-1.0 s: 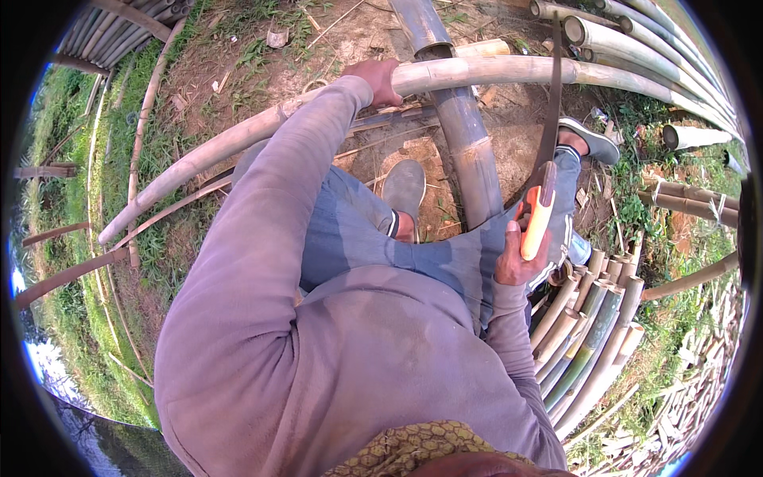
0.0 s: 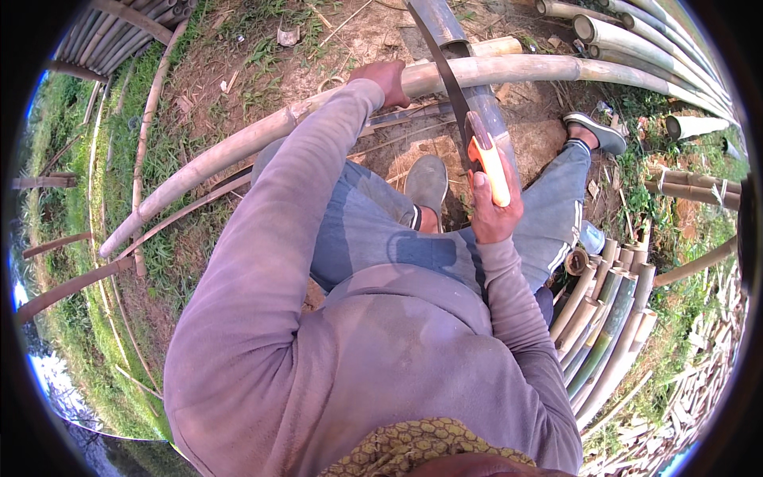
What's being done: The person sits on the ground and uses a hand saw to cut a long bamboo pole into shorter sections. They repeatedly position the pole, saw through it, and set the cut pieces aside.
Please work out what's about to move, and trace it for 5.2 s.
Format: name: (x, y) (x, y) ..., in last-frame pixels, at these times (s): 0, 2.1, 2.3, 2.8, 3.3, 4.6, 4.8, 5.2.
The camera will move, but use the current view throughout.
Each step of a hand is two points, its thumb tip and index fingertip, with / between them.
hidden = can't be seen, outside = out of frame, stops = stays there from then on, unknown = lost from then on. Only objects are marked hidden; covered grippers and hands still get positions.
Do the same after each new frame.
hand saw with orange handle: (461, 110) (462, 119) (461, 99) (441, 55) (491, 175) (457, 88) (456, 98) (450, 60)
long bamboo pole: (489, 69) (496, 72) (503, 70) (501, 66) (487, 69) (499, 71) (496, 69) (507, 72)
right hand: (479, 174)/(496, 150) (486, 192)/(500, 170) (478, 158)/(492, 138) (454, 96)/(468, 81) (512, 253)/(518, 244) (471, 135)/(478, 135) (470, 150)/(478, 148) (461, 99)/(470, 102)

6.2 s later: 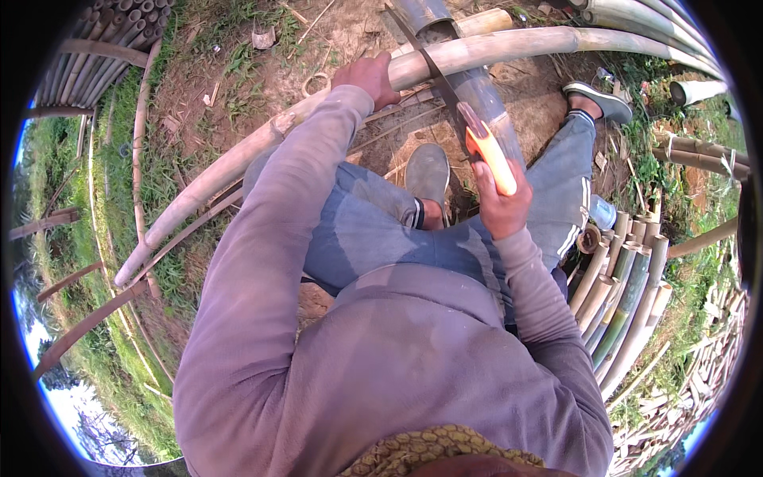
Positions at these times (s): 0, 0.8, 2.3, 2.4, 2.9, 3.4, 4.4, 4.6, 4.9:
hand saw with orange handle: (455, 105) (451, 99) (433, 53) (445, 89) (429, 60) (427, 60) (424, 57) (446, 108) (435, 76)
right hand: (475, 167)/(485, 163) (477, 162)/(486, 153) (451, 94)/(464, 98) (468, 142)/(479, 141) (447, 104)/(461, 104) (443, 107)/(458, 111) (441, 94)/(457, 99) (470, 171)/(483, 165) (452, 120)/(465, 124)

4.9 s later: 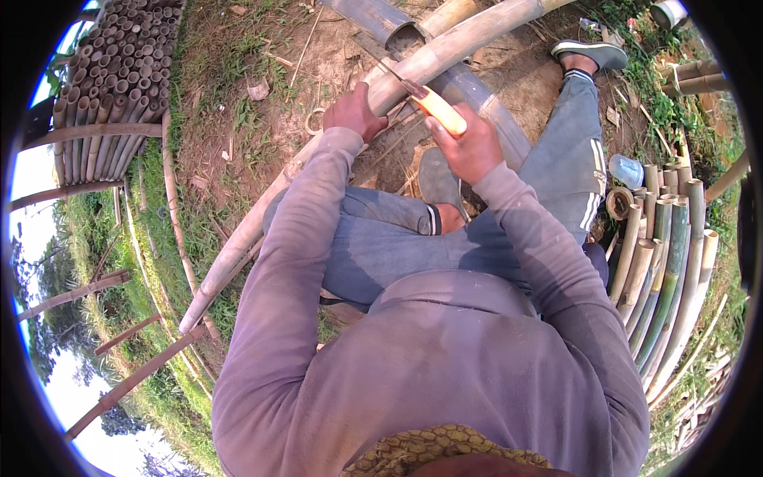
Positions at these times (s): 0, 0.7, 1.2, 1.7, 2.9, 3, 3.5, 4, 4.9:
hand saw with orange handle: (409, 85) (405, 89) (432, 114) (435, 130) (425, 128) stops
long bamboo pole: (460, 39) (454, 50) (452, 43) (449, 43) (508, 17) (517, 19) outside stops
shorter bamboo section: hidden hidden hidden hidden (223, 263) (223, 263) (300, 147) (273, 37) (223, 37)
left hand: (385, 121)/(364, 88) (382, 129)/(362, 99) (380, 126)/(359, 99) (377, 125)/(356, 98) (347, 121)/(272, 69) (196, 178)/(159, 190) (280, 130)/(293, 119) (222, 16)/(237, 19) (265, 86)/(266, 99)
right hand: (428, 124)/(445, 123) (425, 136)/(436, 129) (468, 174)/(481, 164) (471, 198)/(481, 186) (437, 39)/(426, 41) (525, 11)/(508, 10) (696, 123)/(682, 115) (560, 211)/(559, 177) (481, 201)/(477, 182)

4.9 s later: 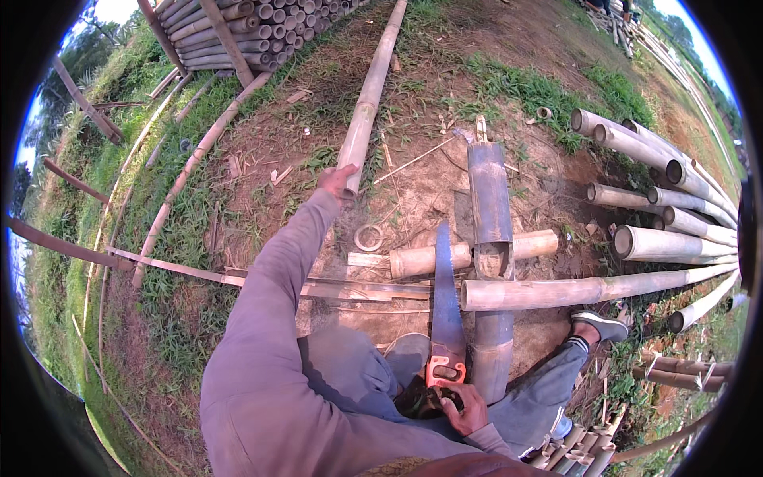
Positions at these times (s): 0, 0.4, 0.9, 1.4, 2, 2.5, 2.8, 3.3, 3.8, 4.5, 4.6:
long bamboo pole: (602, 289) (602, 289) (600, 299) (573, 297) (494, 322) (405, 274) (370, 276) (310, 290) stops
shorter bamboo section: (372, 89) (365, 85) (334, 96) stops
thin bamboo strip: (304, 289) (304, 289) (304, 289) (304, 289) (304, 289) (304, 289) (266, 287) (228, 302) (240, 251) (265, 238) (268, 236)
left hand: (358, 164)/(346, 170) (362, 162)/(350, 140) (476, 314)/(493, 270) (303, 293)/(318, 260) (309, 289)/(301, 274) (168, 236)/(186, 222) (317, 306)/(313, 288) (299, 310)/(302, 305) (327, 264)/(324, 263) (353, 249)/(349, 245) (363, 251)/(357, 244)
right hand: (442, 403)/(450, 388) (445, 391)/(453, 379) (428, 391)/(439, 381) (513, 334)/(515, 327) (402, 286)/(399, 281) (449, 283)/(449, 245) (398, 278)/(398, 245) (398, 334)/(398, 305) (437, 304)/(435, 281) (463, 276)/(463, 253) (473, 273)/(472, 250)

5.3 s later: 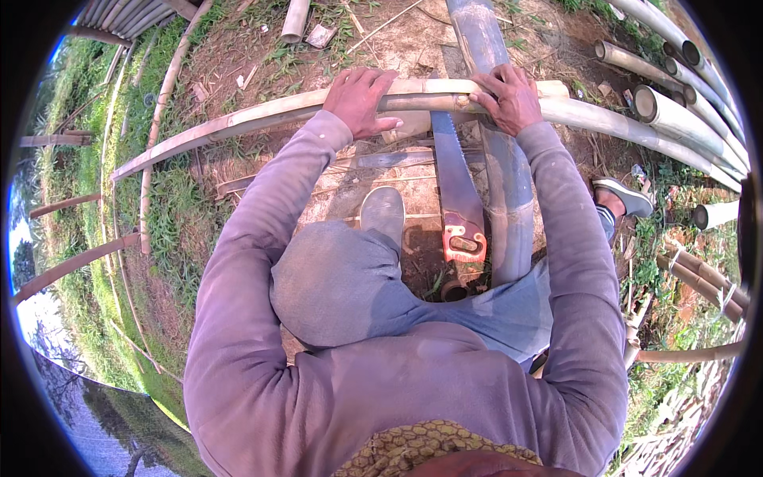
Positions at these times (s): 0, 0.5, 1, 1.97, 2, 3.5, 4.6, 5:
hand saw with orange handle: (455, 185) (451, 185) (485, 264) (495, 246) (495, 246) (550, 240) (513, 230) (511, 228)
long bamboo pole: (459, 104) (490, 98) (506, 95) (505, 97) (505, 96) (498, 93) (513, 140) (509, 139)
thin bamboo strip: (304, 100) (317, 101) (313, 103) (307, 109) (306, 109) (371, 235) stops
left hand: (396, 117)/(394, 71) (390, 113)/(397, 81) (387, 107)/(391, 80) (388, 108)/(392, 80) (388, 108)/(392, 80) (373, 111)/(374, 81) (485, 146)/(465, 130) (490, 140)/(458, 130)
right hand: (474, 96)/(474, 78) (451, 254)/(454, 247) (487, 336)/(500, 323) (487, 314)/(492, 320) (486, 314)/(491, 322) (528, 314)/(532, 308) (502, 290)/(508, 282) (504, 291)/(520, 274)

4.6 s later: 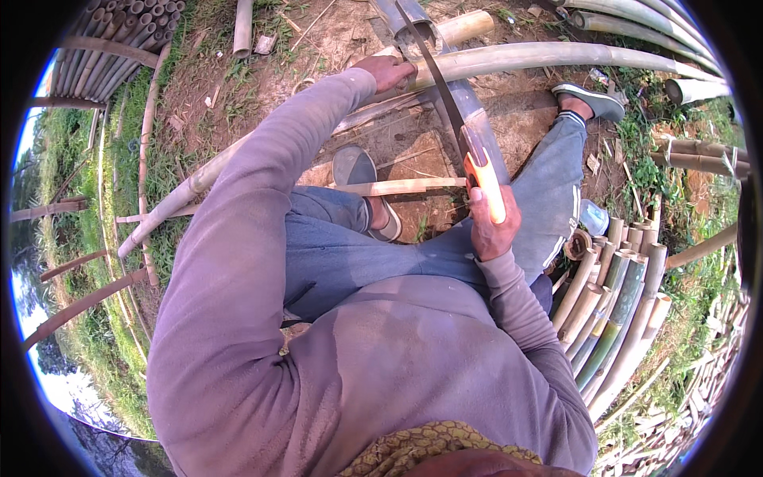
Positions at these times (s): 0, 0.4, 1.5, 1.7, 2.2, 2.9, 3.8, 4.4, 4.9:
hand saw with orange handle: (459, 125) (456, 124) (466, 156) (446, 100) (445, 95) (412, 88) (423, 109) (406, 75) (414, 90)
long bamboo pole: (447, 66) (445, 68) (443, 66) (448, 67) (448, 67) (417, 61) (429, 60) stops
left hand: (418, 74)/(402, 74) (422, 69)/(398, 77) (420, 72)/(394, 70) (425, 72)/(399, 68) (427, 72)/(399, 67) (379, 90)/(371, 66) (382, 91)/(374, 68) (356, 106)/(351, 77) (357, 105)/(353, 78)
right hand: (473, 190)/(479, 184) (475, 189)/(488, 171) (486, 229)/(501, 204) (464, 158)/(481, 133) (467, 158)/(481, 133) (432, 148)/(450, 119) (442, 172)/(459, 146) (423, 138)/(444, 124) (436, 150)/(444, 150)

